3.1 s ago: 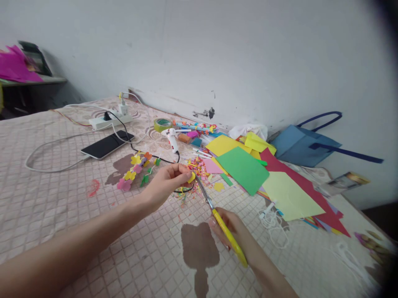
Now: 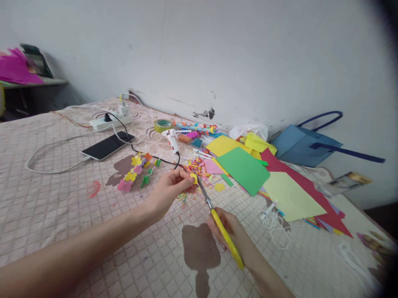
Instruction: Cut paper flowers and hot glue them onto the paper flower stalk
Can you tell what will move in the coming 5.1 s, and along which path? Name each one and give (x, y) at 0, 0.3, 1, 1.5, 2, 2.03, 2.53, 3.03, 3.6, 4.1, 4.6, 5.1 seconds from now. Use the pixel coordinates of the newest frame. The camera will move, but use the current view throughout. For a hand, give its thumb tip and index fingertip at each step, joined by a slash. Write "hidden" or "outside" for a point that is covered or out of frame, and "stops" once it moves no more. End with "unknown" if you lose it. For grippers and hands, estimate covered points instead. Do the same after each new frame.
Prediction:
yellow-handled scissors: (213, 213) (216, 208) (231, 198) (225, 204) (213, 213) stops
small yellow paper flower cutout: (194, 178) (196, 180) (210, 216) (205, 200) (196, 178) stops
left hand: (197, 179)/(192, 182) (198, 182)/(193, 185) (208, 210)/(214, 204) (209, 200)/(203, 205) (197, 180)/(194, 183) (198, 179)/(194, 183) (198, 179)/(195, 184) (196, 179)/(194, 184) (196, 178)/(192, 180) stops
right hand: (207, 219)/(215, 229) (210, 212)/(214, 226) (214, 212)/(218, 211) (214, 208)/(218, 216) (204, 218)/(212, 228) (204, 218)/(212, 228) (204, 218)/(213, 229) (204, 218)/(213, 229) (204, 219)/(213, 228) (204, 218)/(213, 229) (207, 215)/(214, 228) (209, 218)/(218, 231)

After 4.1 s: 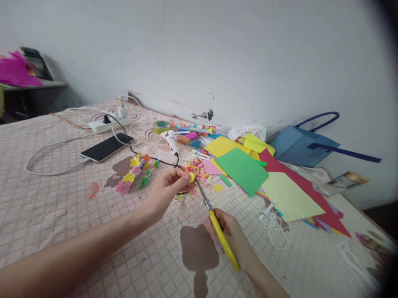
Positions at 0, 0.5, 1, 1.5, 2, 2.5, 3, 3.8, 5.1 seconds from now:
yellow-handled scissors: (211, 214) (214, 211) (214, 213) (214, 214) (215, 213) (215, 214) (220, 204) (229, 201) (211, 213)
small yellow paper flower cutout: (192, 177) (192, 177) (192, 178) (192, 178) (192, 178) (192, 178) (199, 191) (206, 205) (193, 179)
left hand: (192, 177)/(188, 180) (191, 176)/(188, 180) (192, 176)/(189, 180) (193, 176)/(189, 180) (193, 177)/(188, 181) (192, 177)/(188, 180) (199, 188)/(195, 194) (206, 203)/(201, 209) (195, 180)/(191, 185)
right hand: (202, 219)/(211, 230) (205, 216)/(212, 229) (206, 218)/(216, 232) (205, 221)/(217, 231) (206, 223)/(219, 232) (205, 222)/(217, 231) (209, 213)/(214, 219) (212, 207)/(216, 212) (202, 219)/(209, 229)

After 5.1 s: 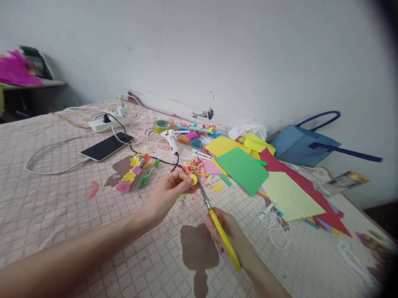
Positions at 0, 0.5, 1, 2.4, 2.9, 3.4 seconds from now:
yellow-handled scissors: (211, 213) (212, 212) hidden (225, 202) (214, 211) (212, 213)
small yellow paper flower cutout: (193, 179) (194, 179) (195, 181) (205, 210) (194, 178) (192, 176)
left hand: (195, 179)/(191, 184) (195, 180)/(191, 184) (198, 183)/(193, 187) (209, 212)/(203, 215) (196, 180)/(190, 183) (196, 179)/(190, 183)

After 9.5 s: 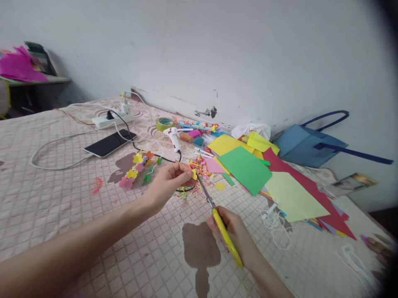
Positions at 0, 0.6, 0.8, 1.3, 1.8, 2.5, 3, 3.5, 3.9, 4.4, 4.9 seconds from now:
left hand: (195, 172)/(191, 175) (196, 175)/(191, 178) (198, 176)/(193, 179) (196, 173)/(192, 178) (195, 171)/(192, 175) (197, 176)/(193, 180) (198, 177)/(193, 180) (197, 177)/(192, 181) (196, 178)/(191, 180) stops

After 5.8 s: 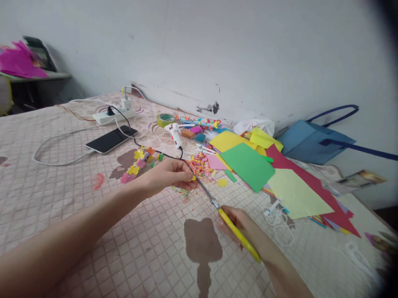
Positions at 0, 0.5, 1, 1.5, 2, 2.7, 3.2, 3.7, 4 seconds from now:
yellow-handled scissors: (221, 212) (223, 205) (232, 194) (233, 192) (231, 193) (229, 195) (232, 194) (227, 200) (221, 203)
small yellow paper flower cutout: (193, 178) (197, 179) (208, 198) (210, 205) (211, 209) (208, 199) (210, 206) (206, 185) (204, 183)
left hand: (197, 178)/(191, 179) (201, 179)/(194, 181) (210, 198)/(206, 201) (214, 201)/(208, 209) (215, 206)/(208, 210) (211, 199)/(207, 201) (214, 211)/(209, 210) (206, 185)/(201, 190) (205, 184)/(201, 188)
right hand: (214, 219)/(224, 229) (218, 209)/(220, 221) (213, 205)/(217, 203) (215, 203)/(220, 202) (213, 203)/(218, 204) (211, 205)/(216, 204) (214, 205)/(218, 204) (219, 203)/(215, 212) (209, 209)/(211, 216)

